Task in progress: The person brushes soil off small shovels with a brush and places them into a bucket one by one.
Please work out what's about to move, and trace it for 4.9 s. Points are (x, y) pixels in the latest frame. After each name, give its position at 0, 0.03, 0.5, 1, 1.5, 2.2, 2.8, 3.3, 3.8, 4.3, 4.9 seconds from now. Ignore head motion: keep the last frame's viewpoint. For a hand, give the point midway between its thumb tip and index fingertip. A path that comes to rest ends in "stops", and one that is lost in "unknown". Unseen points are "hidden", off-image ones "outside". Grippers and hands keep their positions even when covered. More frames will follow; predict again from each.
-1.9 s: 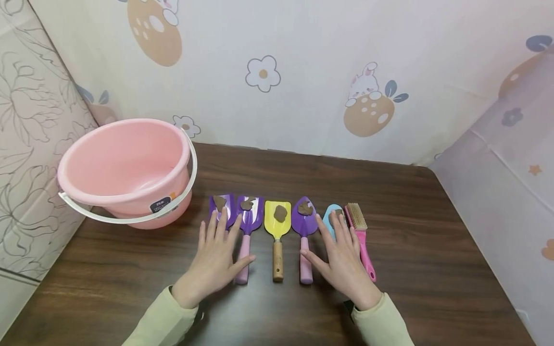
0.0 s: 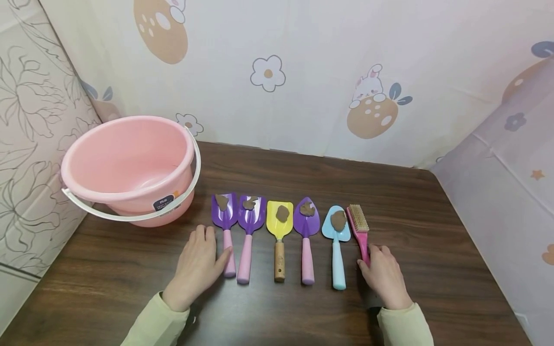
pink scrub brush: (362, 237) (362, 237) (363, 239) (366, 238) (369, 233) (366, 223) (358, 224) (350, 225) (349, 223) stops
right hand: (375, 256) (375, 256) (376, 259) (377, 255) (383, 243) (383, 235) (376, 237) (368, 239) stops

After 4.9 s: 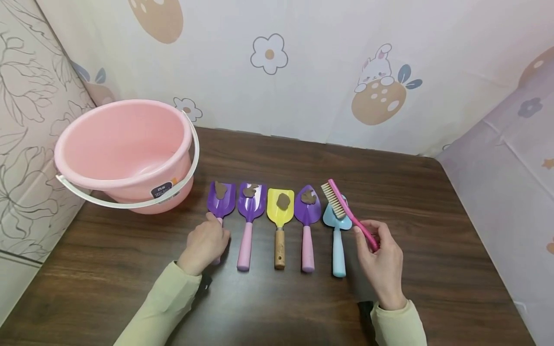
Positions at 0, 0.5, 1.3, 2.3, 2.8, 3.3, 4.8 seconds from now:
pink scrub brush: (352, 216) (351, 215) (348, 217) (324, 226) (316, 235) (309, 240) (331, 221)
purple square shovel with pink handle: (220, 215) (221, 215) (240, 218) (266, 233) (270, 236) (271, 238) (270, 241)
left hand: (224, 225) (224, 224) (245, 233) (269, 247) (273, 253) (275, 255) (274, 259)
right hand: (369, 229) (369, 229) (365, 230) (345, 240) (334, 246) (327, 251) (350, 236)

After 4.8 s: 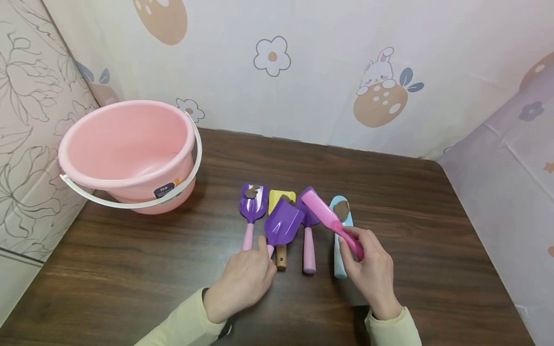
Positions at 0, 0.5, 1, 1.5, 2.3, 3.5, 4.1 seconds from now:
pink scrub brush: (333, 223) (317, 234) (304, 244) (304, 245) (308, 239) (318, 236) (301, 244)
right hand: (352, 238) (336, 247) (324, 257) (324, 257) (328, 253) (338, 246) (325, 254)

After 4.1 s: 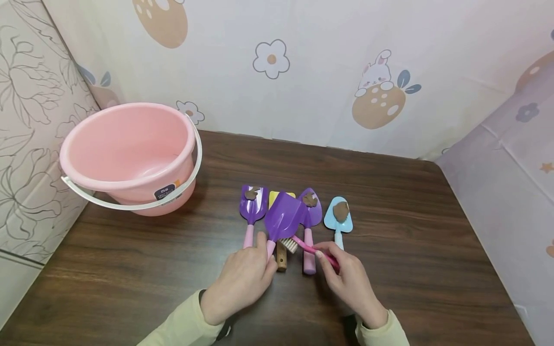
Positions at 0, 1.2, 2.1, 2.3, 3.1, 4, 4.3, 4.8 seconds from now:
pink scrub brush: (301, 244) (314, 236) (298, 247) (293, 250) (295, 248) (317, 229) (325, 222) (333, 218)
right hand: (325, 254) (333, 246) (319, 254) (314, 258) (317, 255) (337, 241) (346, 237) (354, 234)

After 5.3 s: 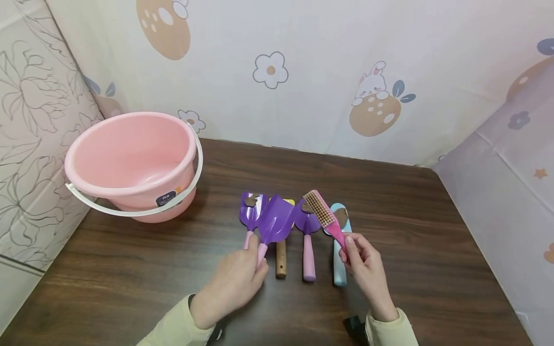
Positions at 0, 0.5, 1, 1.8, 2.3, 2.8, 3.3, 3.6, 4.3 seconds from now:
purple square shovel with pink handle: (265, 241) (257, 234) (233, 215) (192, 184) (163, 162) (152, 157) (134, 155) (128, 160) (139, 165)
left hand: (268, 257) (260, 252) (237, 232) (199, 202) (167, 182) (153, 172) (135, 169) (127, 169) (131, 173)

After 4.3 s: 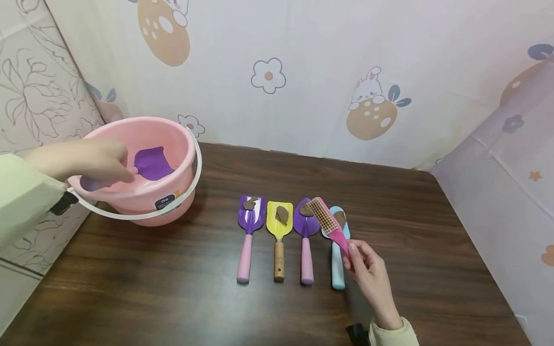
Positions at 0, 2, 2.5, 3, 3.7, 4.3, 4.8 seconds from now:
purple square shovel with pink handle: (138, 169) hidden (106, 183) stops

